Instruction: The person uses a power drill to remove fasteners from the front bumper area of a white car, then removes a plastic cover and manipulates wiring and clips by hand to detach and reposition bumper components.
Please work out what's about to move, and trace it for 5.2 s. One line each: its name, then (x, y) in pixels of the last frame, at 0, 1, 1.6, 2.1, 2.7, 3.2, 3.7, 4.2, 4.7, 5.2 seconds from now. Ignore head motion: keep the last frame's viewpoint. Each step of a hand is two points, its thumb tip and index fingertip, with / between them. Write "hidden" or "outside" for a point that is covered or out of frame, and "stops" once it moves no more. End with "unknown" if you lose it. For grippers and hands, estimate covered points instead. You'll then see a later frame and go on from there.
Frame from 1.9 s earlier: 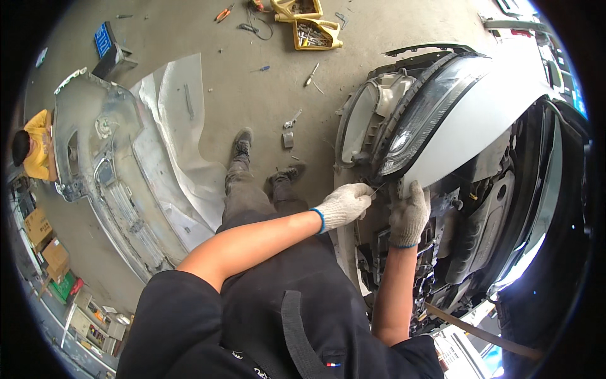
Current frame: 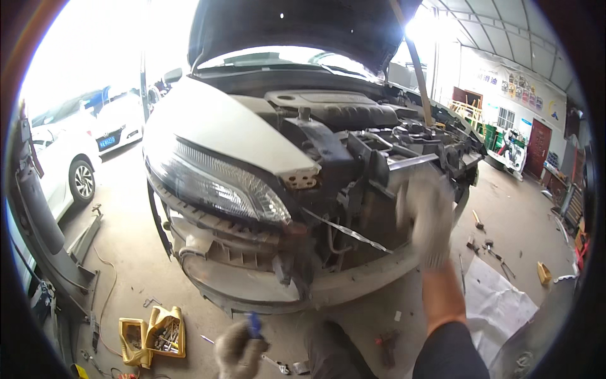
blue-handled screwdriver: (254, 328) (361, 184) (352, 173) (348, 177) (353, 165) (353, 169) (351, 173) (350, 182) (345, 181) (345, 179)
thin bent metal wire: (348, 231) (348, 246) (351, 244) (351, 243) (361, 243) (362, 238) (346, 242) (328, 253) (324, 258) (328, 261)
left hand: (256, 333)/(260, 323) (337, 249)/(338, 215) (335, 244)/(343, 219) (334, 245)/(342, 219) (339, 241)/(345, 218) (340, 248)/(346, 217) (328, 247)/(337, 217) (337, 247)/(337, 226) (335, 254)/(334, 238) (340, 262)/(341, 244)
right hand: (404, 187)/(383, 193) (371, 181)/(362, 175) (364, 165)/(357, 167) (358, 166)/(356, 172) (365, 159)/(356, 165) (370, 161)/(361, 168) (365, 161)/(355, 173) (353, 172)/(346, 187) (355, 166)/(343, 187) (352, 164)/(344, 180)

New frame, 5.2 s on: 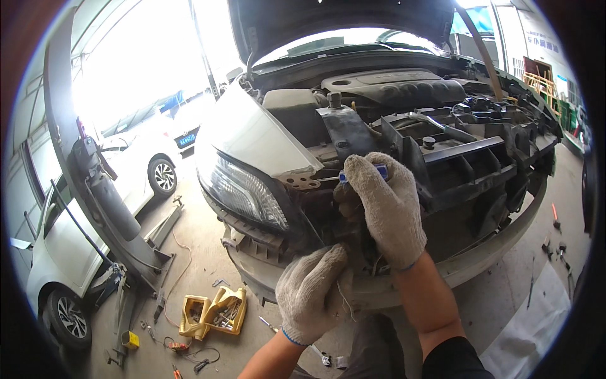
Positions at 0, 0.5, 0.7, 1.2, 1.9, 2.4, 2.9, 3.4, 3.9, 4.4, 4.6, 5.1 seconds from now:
blue-handled screwdriver: (346, 176) (346, 199) (344, 202) (345, 193) (361, 180) (361, 177) (352, 170) (353, 169) (351, 167) (344, 174) (372, 170) (264, 299)
thin bent metal wire: (331, 265) (325, 262) (331, 260) (325, 257) (340, 250) (334, 246) stops
left hand: (344, 268)/(341, 250) (341, 269)/(337, 252) (344, 265)/(340, 247) (335, 260)/(334, 243) (346, 261)/(336, 229) (256, 190)/(255, 170) (258, 191)/(256, 169) (259, 190)/(257, 170) (259, 192)/(257, 171) (260, 191)/(258, 169) (255, 195)/(252, 171) (247, 272)/(304, 260)
right hand: (352, 159)/(348, 177) (364, 188)/(347, 212) (365, 192)/(344, 209) (363, 187)/(349, 208) (377, 171)/(357, 189) (374, 172)/(360, 193) (362, 168)/(360, 186) (368, 161)/(364, 187) (357, 167)/(364, 184) (337, 176)/(360, 186) (380, 169)/(393, 188) (361, 235)/(362, 219)

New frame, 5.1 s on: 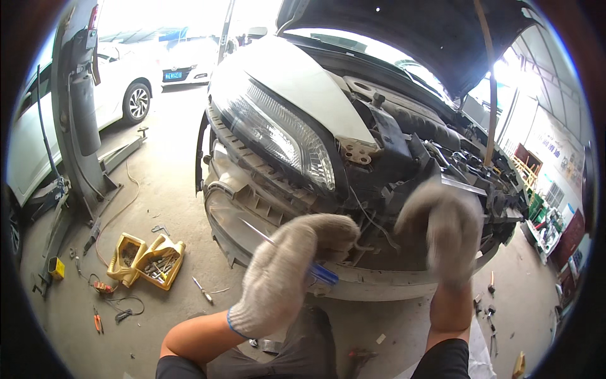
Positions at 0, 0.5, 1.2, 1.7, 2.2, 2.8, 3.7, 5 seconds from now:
blue-handled screwdriver: (295, 258) (353, 227) (358, 210) (356, 201) (348, 205) (347, 211) (347, 287) hidden
thin bent metal wire: (369, 218) (385, 218) (389, 217) (386, 214) (381, 214) (382, 216) (353, 226) (353, 226)
left hand: (297, 222)/(342, 225) (371, 222)/(378, 232) (375, 210)/(388, 228) (371, 196)/(384, 219) (368, 203)/(383, 226) (365, 211)/(374, 235) (343, 296)/(338, 288) (346, 146)/(331, 134)
right hand: (410, 215)/(406, 204) (358, 134)/(349, 119) (365, 146)/(361, 131) (353, 142)/(346, 128) (338, 128)/(333, 126) (437, 149)/(401, 130) (361, 280)/(344, 263) (374, 172)/(372, 134)

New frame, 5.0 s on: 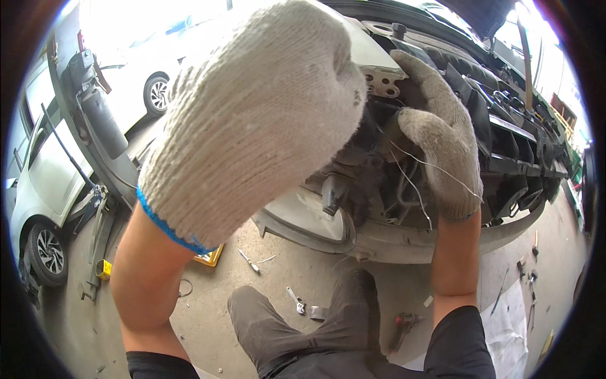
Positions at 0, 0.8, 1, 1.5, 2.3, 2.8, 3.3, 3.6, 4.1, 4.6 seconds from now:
blue-handled screwdriver: hidden (332, 76) (335, 75) (337, 77) (322, 76) (324, 77) (296, 76) (278, 86) (297, 86) (303, 75)
left hand: (360, 72)/(341, 65) (343, 82)/(340, 71) (343, 83)/(335, 69) (338, 83)/(334, 69) (325, 83)/(328, 73) (330, 84)/(330, 72) (285, 81)/(289, 71) (269, 86)/(277, 78) (287, 82)/(297, 78) (294, 71)/(302, 71)
right hand: (408, 107)/(400, 65) (409, 115)/(386, 64) (406, 111)/(385, 60) (396, 109)/(384, 50) (433, 53)/(425, 43) (385, 77)/(367, 57) (402, 100)/(386, 67) (409, 113)/(395, 81) (411, 102)/(396, 81) (398, 108)/(387, 82)

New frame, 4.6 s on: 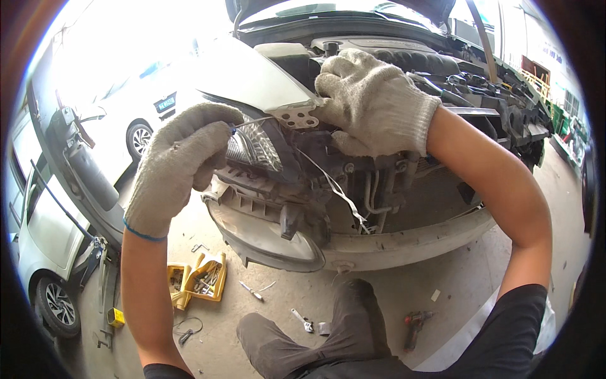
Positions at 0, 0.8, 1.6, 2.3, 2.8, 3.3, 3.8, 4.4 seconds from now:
blue-handled screwdriver: (233, 128) (195, 149) (381, 190) (378, 175) (328, 164) (282, 131) (267, 122) hidden
thin bent metal wire: (337, 189) (337, 189) (349, 175) (357, 158) hidden hidden hidden hidden
left hand: (222, 129)/(234, 123) (171, 147)/(190, 142) (343, 176)/(355, 187) (328, 147)/(353, 169) (308, 153)/(335, 153) (283, 121)/(307, 100) (274, 119)/(297, 101) (282, 141)/(280, 150)
right hand: (333, 128)/(320, 106) (323, 113)/(308, 96) (321, 118)/(309, 108) (313, 117)/(303, 109) (308, 118)/(311, 105) (287, 116)/(299, 110) (289, 122)/(285, 115) (268, 120)/(262, 110)

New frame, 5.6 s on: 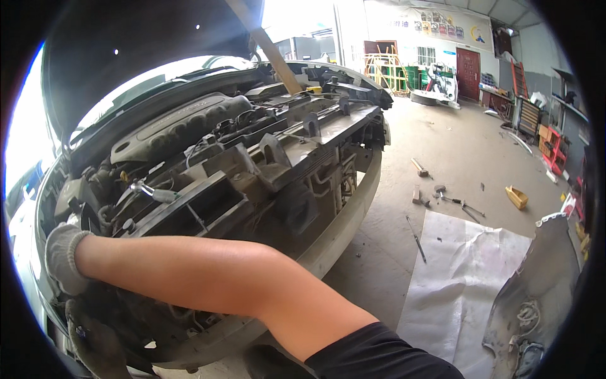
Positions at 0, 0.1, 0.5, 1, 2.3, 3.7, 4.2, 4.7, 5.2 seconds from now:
blue-handled screwdriver: hidden hidden (128, 354) hidden hidden hidden hidden hidden (130, 367)
thin bent metal wire: hidden hidden (76, 326) (76, 326) (76, 326) (95, 331) (103, 335) (106, 333) (100, 325)
left hand: (74, 331)/(73, 302) (80, 332)/(72, 306) (118, 339)/(98, 323) (200, 333)/(193, 316) (207, 327)/(200, 309) (89, 333)/(73, 316) (97, 336)/(88, 326) (100, 337)/(84, 321) (100, 354)/(103, 346)
right hand: (72, 281)/(70, 272) (72, 281)/(70, 272) (71, 276)/(73, 266) (80, 265)/(83, 252) (72, 272)/(76, 260) (74, 297)/(76, 284) (81, 296)/(81, 284) (83, 294)/(76, 283) (79, 284)/(77, 276)

